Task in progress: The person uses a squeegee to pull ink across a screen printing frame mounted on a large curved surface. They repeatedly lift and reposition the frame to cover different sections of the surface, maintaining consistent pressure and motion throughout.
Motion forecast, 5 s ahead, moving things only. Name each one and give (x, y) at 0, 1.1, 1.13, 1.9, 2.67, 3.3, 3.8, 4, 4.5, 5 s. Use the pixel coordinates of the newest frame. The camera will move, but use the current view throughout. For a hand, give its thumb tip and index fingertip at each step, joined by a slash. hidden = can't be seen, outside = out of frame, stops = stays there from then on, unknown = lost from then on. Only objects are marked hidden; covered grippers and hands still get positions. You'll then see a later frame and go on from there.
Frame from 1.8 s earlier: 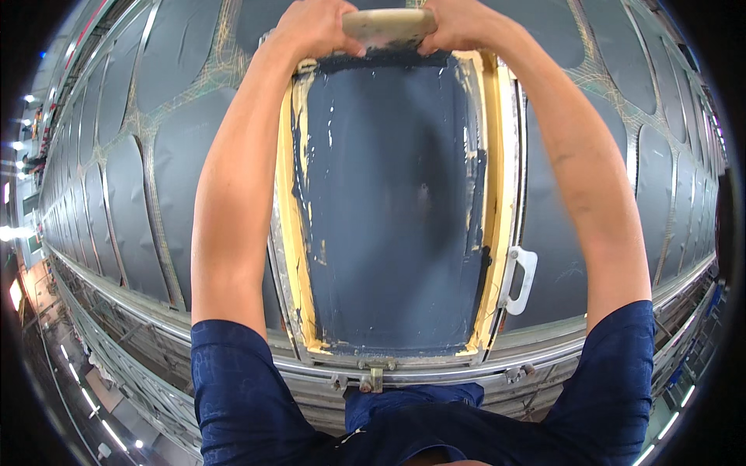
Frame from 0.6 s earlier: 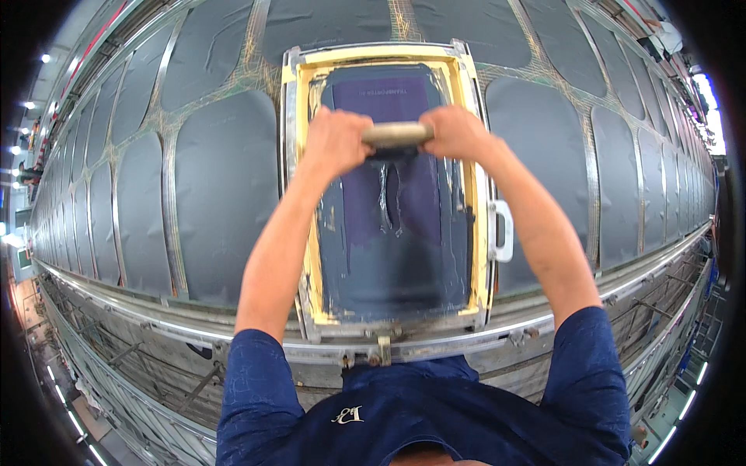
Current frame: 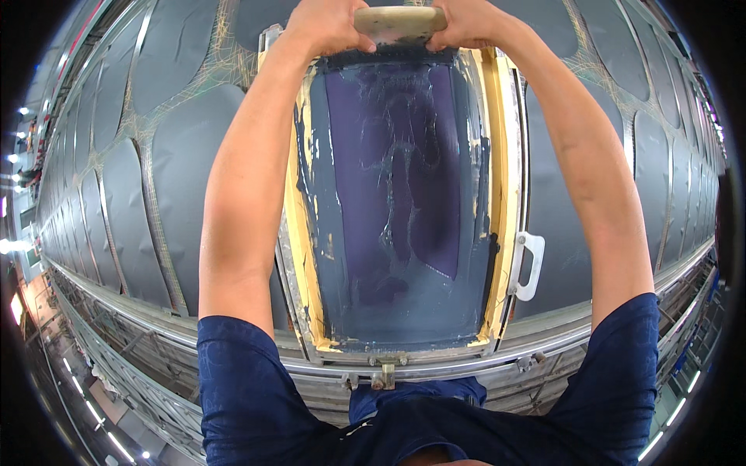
wooden-handled squeegee: (399, 23) (421, 313) (421, 314) (232, 336) (204, 170) (203, 74) (231, 293) (239, 316) (197, 81) (200, 69)
screen printing frame: (396, 189) (407, 165) (408, 166) (239, 196) (238, 207) stops
left hand: (370, 51)/(363, 28) (390, 314)/(393, 313) (388, 314)/(391, 313) (217, 336)/(214, 334) (178, 181)/(181, 168) (187, 105)/(188, 81) (215, 293)/(208, 291) (221, 312)/(217, 309) (180, 111)/(182, 88) (184, 99)/(183, 80)
right hand: (437, 51)/(441, 35) (544, 194)/(546, 189) (547, 192)/(549, 187) (330, 214)/(343, 203) (313, 226)/(329, 214) (222, 91)/(236, 65) (255, 298)/(254, 293) (259, 319)/(257, 314) (216, 94)/(222, 69) (223, 85)/(236, 59)

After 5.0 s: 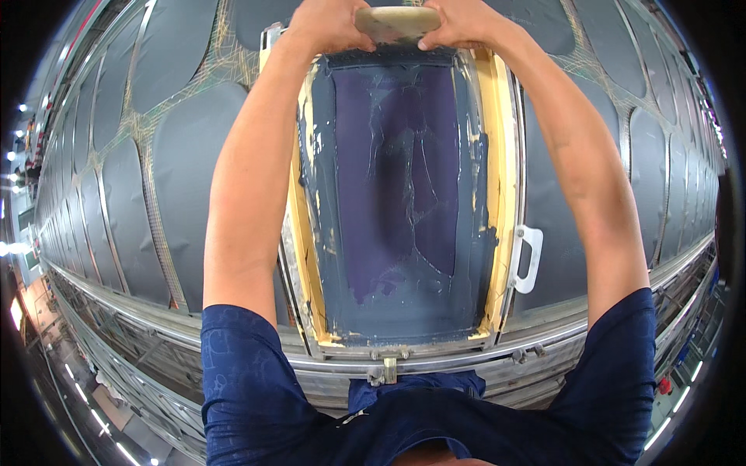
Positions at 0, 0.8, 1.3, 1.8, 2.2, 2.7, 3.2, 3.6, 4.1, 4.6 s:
wooden-handled squeegee: (397, 23) (419, 312) (393, 326) (249, 328) (241, 310) (205, 97) (207, 78) (226, 236) (227, 251) (209, 64)
screen printing frame: (396, 186) (396, 186) (383, 184) (241, 183) (253, 191) (246, 199) stops
left hand: (370, 48)/(362, 26) (384, 313)/(388, 312) (350, 327)/(357, 324) (228, 326)/(231, 324) (222, 306)/(224, 302) (186, 117)/(184, 103) (192, 107)/(194, 84) (211, 247)/(205, 238) (209, 255)/(203, 250) (192, 94)/(194, 72)
right hand: (430, 51)/(437, 30) (501, 226)/(515, 205) (526, 200)/(527, 203) (327, 203)/(338, 205) (328, 210)/(340, 206) (213, 114)/(225, 74) (227, 91)/(232, 70) (246, 247)/(245, 235) (249, 256)/(249, 248) (226, 79)/(233, 58)

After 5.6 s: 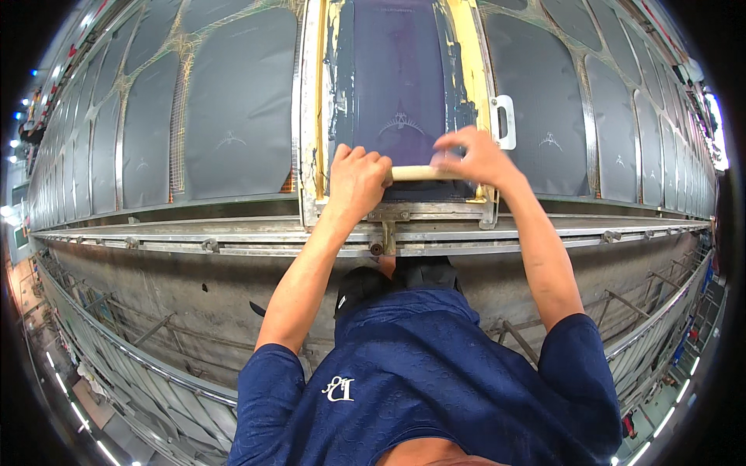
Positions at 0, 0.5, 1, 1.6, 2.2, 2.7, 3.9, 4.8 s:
wooden-handled squeegee: (415, 175) (404, 185) (263, 174) (275, 170) outside (285, 25) outside (284, 167)
screen printing frame: (399, 93) (398, 93) (289, 88) (298, 97) stops
left hand: (383, 181)/(381, 174) (366, 191)/(373, 182) (251, 188)/(248, 179) (247, 176)/(257, 161) (262, 12)/(262, 2) (269, 41)/(268, 27) (274, 10)/outside (264, 175)/(258, 170)
right hand: (442, 153)/(451, 137) (501, 86)/(505, 97) (371, 81)/(375, 84) (376, 92)/(379, 94) (296, 5)/outside (301, 32)/(311, 20) (306, 3)/outside (303, 174)/(309, 156)

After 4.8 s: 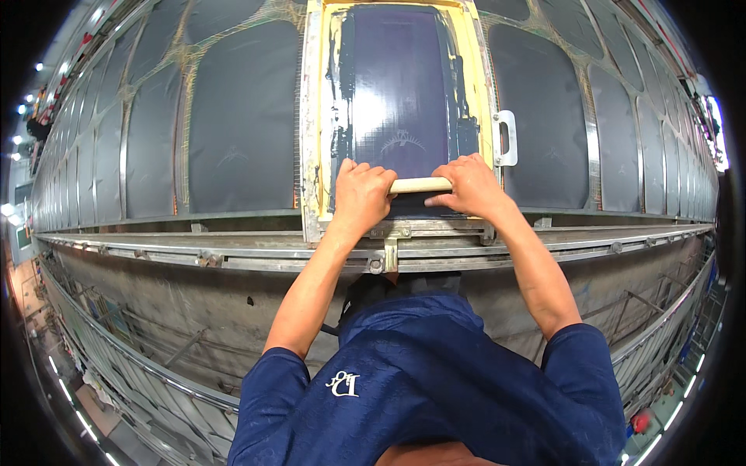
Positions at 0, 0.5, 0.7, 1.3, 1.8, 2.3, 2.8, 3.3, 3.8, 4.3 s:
wooden-handled squeegee: (417, 186) (414, 196) (376, 190) (255, 226) (254, 124) (272, 11) (273, 57) (272, 191) (279, 14) (278, 31)
screen printing frame: (399, 107) (401, 113) (371, 93) (280, 107) (282, 120) stops
left hand: (391, 192)/(388, 187) (379, 203)/(382, 199) (342, 198)/(346, 192) (232, 233)/(237, 218) (233, 131)/(240, 114) (257, 27)/(258, 16) (254, 77)/(255, 62) (250, 191)/(249, 184) (261, 30)/(261, 17) (261, 47)/(262, 31)
right hand: (437, 195)/(441, 176) (505, 104)/(511, 115) (484, 90)/(488, 95) (354, 99)/(361, 102) (353, 111)/(364, 110) (286, 17)/(293, 6) (288, 68)/(297, 56) (291, 194)/(297, 185) (296, 22)/(301, 13) (294, 39)/(298, 29)

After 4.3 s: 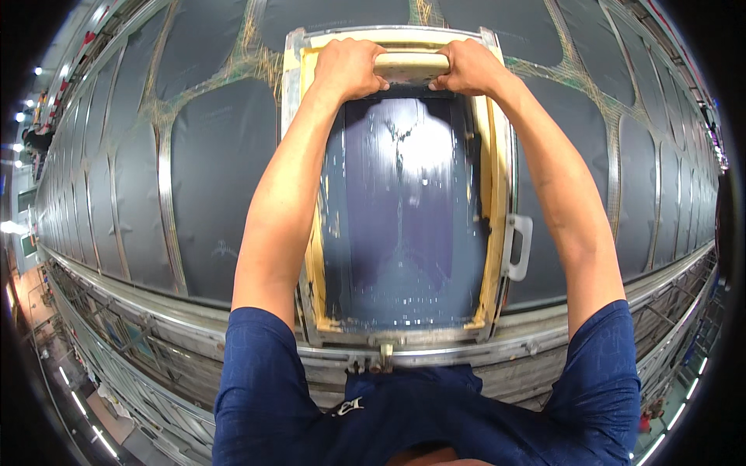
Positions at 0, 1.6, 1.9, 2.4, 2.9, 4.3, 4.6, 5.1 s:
wooden-handled squeegee: (410, 66) (246, 290) (248, 316) (225, 206) (225, 65) (231, 67) (232, 59) (235, 221)
screen printing frame: (402, 186) (253, 174) (249, 175) (255, 189) stops
left hand: (384, 85)/(383, 58) (233, 298)/(232, 292) (229, 316)/(231, 309) (204, 211)/(208, 200) (210, 87)/(212, 67) (214, 88)/(214, 67) (216, 83)/(217, 62) (221, 230)/(216, 221)
right hand: (436, 86)/(437, 70) (338, 182)/(350, 180) (330, 184)/(341, 183) (314, 181)/(330, 168) (244, 72)/(252, 54) (249, 77)/(257, 60) (248, 70)/(253, 53) (253, 232)/(259, 222)

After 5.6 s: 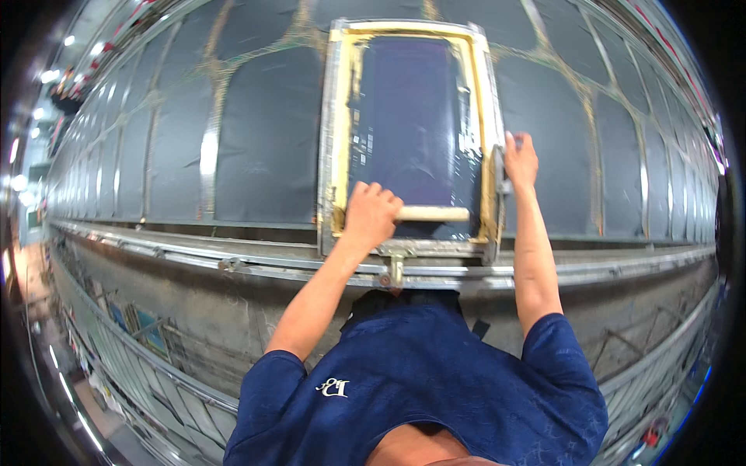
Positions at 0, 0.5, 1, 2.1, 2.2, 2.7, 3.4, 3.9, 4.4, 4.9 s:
wooden-handled squeegee: (420, 214) (359, 210) (263, 231) (273, 39) (275, 38) (267, 151) (276, 89) (284, 38) (273, 146) (270, 216)
screen printing frame: (410, 130) (363, 120) (289, 130) (294, 149) (294, 149) (294, 149) (294, 149) (294, 149) (294, 149) (307, 138)
left hand: (392, 218)/(394, 208) (328, 218)/(336, 206) (237, 237)/(247, 226) (261, 52)/(263, 42) (263, 53)/(264, 42) (252, 161)/(251, 152) (259, 101)/(256, 91) (268, 54)/(270, 40) (255, 160)/(254, 152) (252, 220)/(251, 214)
right hand: (508, 137)/(517, 137) (458, 122)/(460, 126) (356, 124)/(361, 125) (294, 48)/(297, 37) (296, 48)/(299, 37) (289, 158)/(295, 150) (295, 93)/(300, 85) (300, 46)/(310, 39) (287, 155)/(295, 145) (362, 126)/(379, 123)

